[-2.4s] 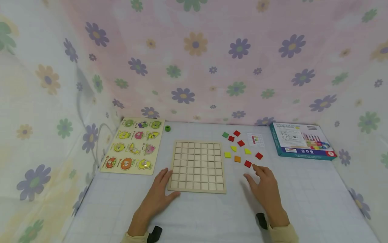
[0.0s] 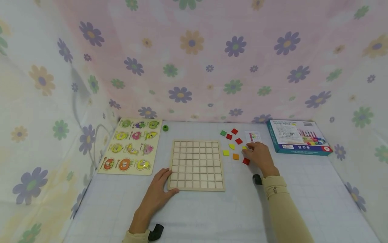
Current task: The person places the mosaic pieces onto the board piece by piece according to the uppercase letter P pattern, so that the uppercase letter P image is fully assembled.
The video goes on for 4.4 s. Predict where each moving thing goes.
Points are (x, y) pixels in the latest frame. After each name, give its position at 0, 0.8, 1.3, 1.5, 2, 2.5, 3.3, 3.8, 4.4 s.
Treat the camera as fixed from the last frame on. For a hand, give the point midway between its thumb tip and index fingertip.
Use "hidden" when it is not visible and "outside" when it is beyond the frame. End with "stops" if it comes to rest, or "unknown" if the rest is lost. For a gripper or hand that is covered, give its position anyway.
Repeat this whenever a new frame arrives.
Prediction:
yellow square mosaic tile: (245, 148) (245, 148) (245, 148) (245, 148) (244, 144) (234, 142) (211, 145) (204, 147) (202, 148)
right hand: (249, 149) (247, 150) (248, 150) (248, 150) (246, 145) (235, 143) (212, 145) (206, 149) (203, 152)

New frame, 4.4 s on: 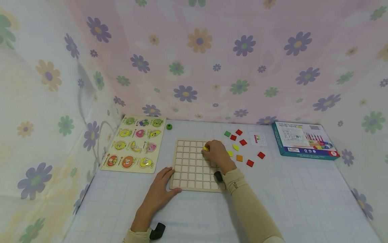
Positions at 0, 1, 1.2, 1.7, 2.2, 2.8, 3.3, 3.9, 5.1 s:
right hand: (207, 152) (207, 153) (208, 154) (207, 153) (207, 154) (207, 153) (212, 151) (231, 154) (244, 160)

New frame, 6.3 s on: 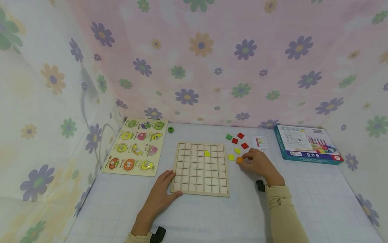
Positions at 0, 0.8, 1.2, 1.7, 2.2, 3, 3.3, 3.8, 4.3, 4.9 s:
orange square mosaic tile: (239, 160) (226, 154) (216, 154) (207, 154) (201, 153) stops
right hand: (244, 162) (231, 157) (220, 157) (212, 156) (206, 155) (204, 155) (204, 155) (202, 154) (201, 154) (207, 152)

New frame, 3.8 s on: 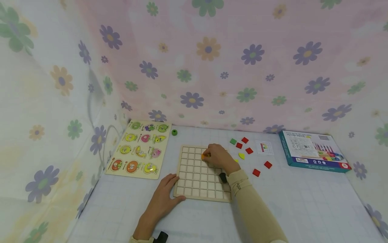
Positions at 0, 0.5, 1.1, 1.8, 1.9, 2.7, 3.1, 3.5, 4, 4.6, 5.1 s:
right hand: (206, 158) (205, 158) (211, 156) (242, 166) (247, 168) (265, 175) (263, 176) (261, 175) stops

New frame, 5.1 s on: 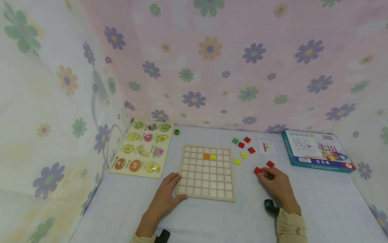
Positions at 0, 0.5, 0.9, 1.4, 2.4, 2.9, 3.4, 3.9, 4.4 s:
red square mosaic tile: (258, 171) (249, 166) (236, 160) (223, 155) (204, 153) (201, 154) stops
right hand: (262, 174) (255, 168) (242, 164) (228, 158) (209, 154) (205, 156) stops

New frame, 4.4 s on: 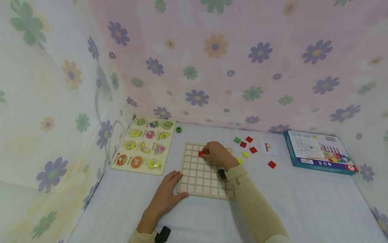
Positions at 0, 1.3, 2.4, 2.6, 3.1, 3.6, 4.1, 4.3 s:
right hand: (206, 155) (209, 150) (266, 163) (275, 167) stops

